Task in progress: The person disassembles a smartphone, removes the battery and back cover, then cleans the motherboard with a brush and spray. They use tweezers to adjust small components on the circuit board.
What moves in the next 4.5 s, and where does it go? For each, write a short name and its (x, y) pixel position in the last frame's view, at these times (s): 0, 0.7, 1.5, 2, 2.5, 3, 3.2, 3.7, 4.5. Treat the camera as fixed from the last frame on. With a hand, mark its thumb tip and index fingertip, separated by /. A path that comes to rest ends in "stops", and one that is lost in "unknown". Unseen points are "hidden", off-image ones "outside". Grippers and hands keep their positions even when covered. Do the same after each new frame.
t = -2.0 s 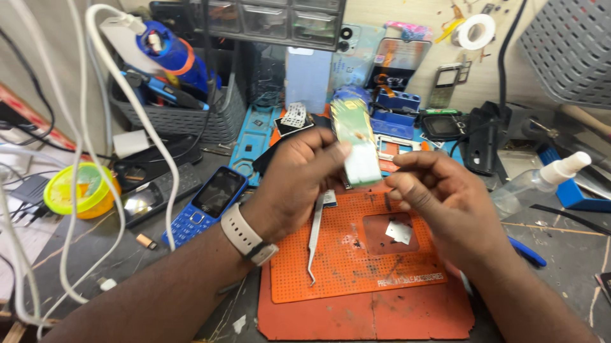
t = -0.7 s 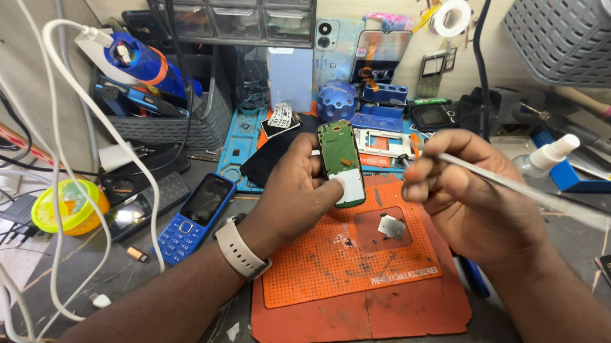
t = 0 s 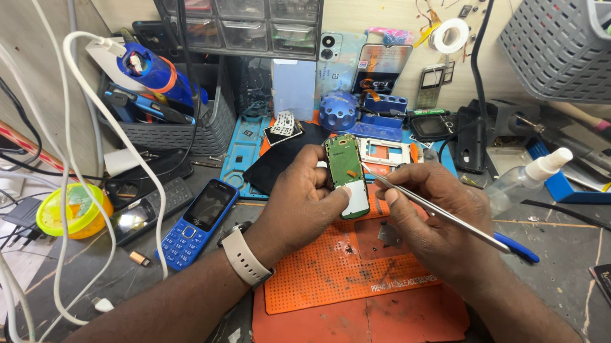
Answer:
green circuit board: (347, 175) (355, 176) (336, 186) (335, 186) (319, 191) (318, 192) (316, 195) (320, 202) (333, 198)
curved metal tweezers: (437, 212) (463, 177) (430, 182) (426, 181) (429, 209) (412, 228) (405, 204) (405, 204) (419, 221)
black plastic phone housing: hidden hidden (354, 179) (354, 168) (322, 191) (316, 194) (316, 197) (325, 217) (371, 210)
left hand: (345, 191)/(338, 156) (351, 191)/(354, 151) (361, 198)/(351, 147) (350, 173)/(343, 138) (303, 141)/(314, 152) (306, 143)/(310, 155) (302, 139)/(315, 149) (343, 166)/(337, 163) (332, 169)/(355, 157)
right hand: (390, 194)/(391, 182) (431, 169)/(409, 165) (413, 176)/(385, 177) (413, 176)/(384, 175) (391, 208)/(377, 197) (371, 219)/(359, 214) (389, 199)/(370, 198) (390, 195)/(370, 197) (384, 198)/(391, 184)

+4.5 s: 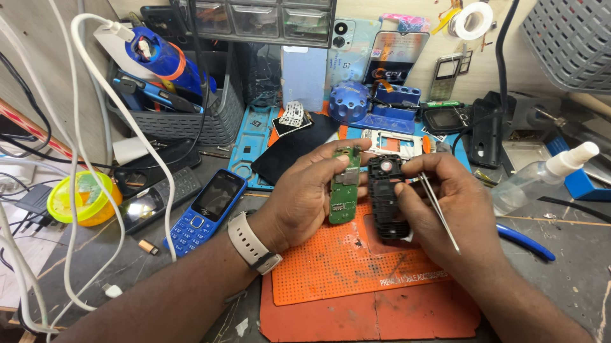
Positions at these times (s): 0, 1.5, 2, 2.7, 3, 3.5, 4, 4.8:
green circuit board: (344, 185) (372, 183) (378, 221) (356, 195) (364, 206) (365, 211) (370, 212) (372, 212)
curved metal tweezers: (438, 210) (395, 225) stops
black plastic phone housing: (388, 197) (414, 208) stops
orange toothbrush: (427, 146) (427, 146) (427, 146) (434, 153) (462, 141) outside outside hidden
left hand: (344, 155)/(369, 143) (360, 169)/(373, 161) (373, 208)/(390, 175) (357, 173)/(363, 148) (369, 188)/(374, 164) (372, 195)/(377, 171) (374, 197)/(379, 173) (376, 200)/(380, 177)
right hand: (398, 186)/(406, 173) (391, 191)/(387, 189) (388, 194)/(385, 178) (425, 176)/(441, 153) (453, 158)/(467, 112) (572, 144)/(583, 133) outside (609, 119)/(576, 136)

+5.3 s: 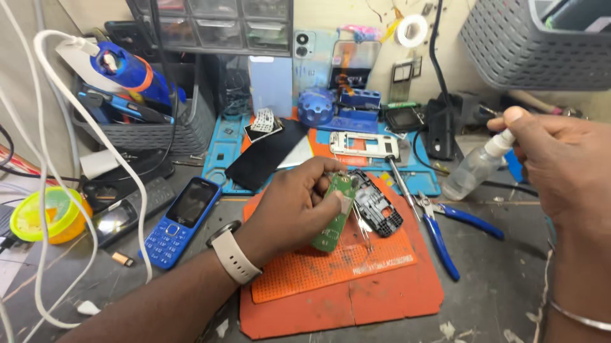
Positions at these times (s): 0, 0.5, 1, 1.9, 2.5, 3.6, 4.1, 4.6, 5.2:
green circuit board: (335, 212) (336, 216) (331, 207) (319, 175) (338, 169) (331, 168) (337, 170) (345, 200) (352, 198)
orange toothbrush: hidden hidden hidden (405, 174) (416, 190) (393, 193) (409, 192) (416, 176) (420, 182)
left hand: (340, 196)/(340, 171) (337, 204)/(341, 175) (329, 198)/(328, 163) (323, 162)/(334, 148) (302, 130)/(350, 144) (289, 133)/(348, 134) (285, 131)/(356, 136) (332, 148)/(379, 175) (335, 150)/(376, 188)
right hand: (518, 109)/(501, 123) (513, 127)/(500, 140) (516, 112)/(507, 121) (382, 185)/(374, 154) (370, 205)/(366, 197) (348, 205)/(352, 198) (353, 193)/(358, 183) (365, 205)/(366, 193) (377, 176)/(383, 170)

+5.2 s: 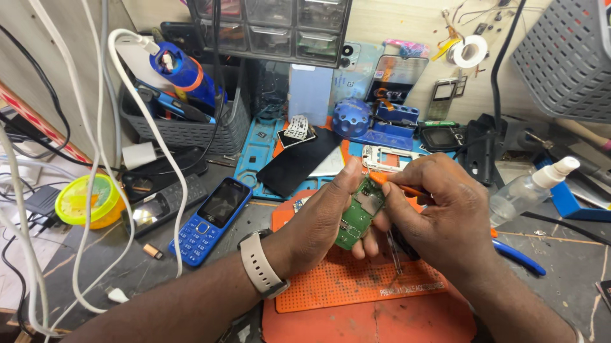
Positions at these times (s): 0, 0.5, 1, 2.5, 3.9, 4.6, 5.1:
green circuit board: (361, 212) (361, 208) (359, 210) (372, 206) (351, 205) (355, 215) (354, 218)
orange toothbrush: (432, 204) (440, 202) (431, 201) hidden (427, 210) (421, 214) (420, 214)
left hand: (349, 163)/(387, 204) (350, 162)/(378, 218) (353, 169)/(374, 213) (364, 173)/(378, 209) (338, 154)/(378, 188) (352, 166)/(376, 219) (351, 170)/(373, 222)
right hand: (389, 193)/(395, 187) (384, 190)/(392, 183) (388, 189)/(395, 183) (568, 139)/(545, 165) (380, 195)/(387, 188) (379, 192)/(385, 188) (376, 191)/(383, 188)

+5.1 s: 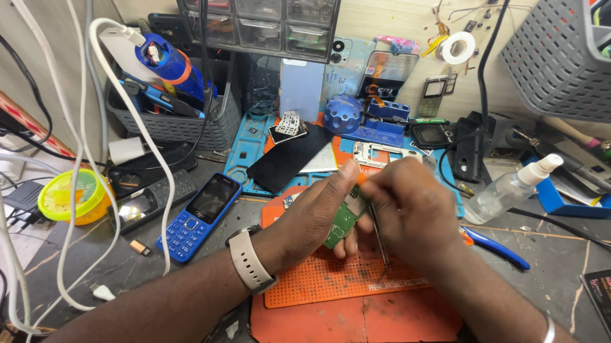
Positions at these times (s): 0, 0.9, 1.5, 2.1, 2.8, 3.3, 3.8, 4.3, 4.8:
green circuit board: (347, 213) (344, 210) (338, 196) (332, 186) (322, 174) (324, 171) (333, 174) stops
orange toothbrush: (413, 210) (406, 207) (384, 216) (373, 228) (373, 223) (363, 233) (378, 217) (381, 214) (367, 233)
left hand: (345, 165)/(366, 218) (342, 158)/(372, 211) (317, 142)/(367, 162) (298, 133)/(359, 149) (254, 130)/(335, 141) (251, 129)/(338, 140) (264, 131)/(352, 144) (265, 129)/(352, 145) (283, 128)/(342, 137)
right hand: (370, 186)/(377, 184) (369, 190)/(376, 187) (349, 203)/(354, 199) (340, 214)/(346, 205) (338, 218)/(337, 210) (332, 220)/(330, 210) (342, 204)/(342, 194) (342, 207)/(344, 197) (333, 223)/(331, 213)

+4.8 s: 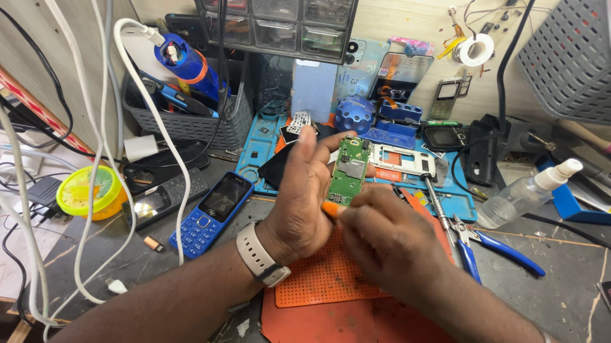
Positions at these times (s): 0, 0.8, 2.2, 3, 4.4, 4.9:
green circuit board: (348, 173) (369, 178) (363, 161) (367, 174) (365, 168) (381, 165)
orange toothbrush: (382, 232) (443, 187) (461, 185) (444, 196) (461, 206) (427, 217)
left hand: (300, 125)/(358, 136) (367, 190)/(382, 175) (356, 180)/(351, 167) (369, 196)/(371, 166) (361, 189)/(369, 158) (375, 194)/(376, 172)
right hand: (347, 222)/(346, 212) (402, 183)/(388, 166) (422, 173)/(429, 159) (397, 182)/(391, 165) (408, 184)/(411, 173) (382, 208)/(392, 200)

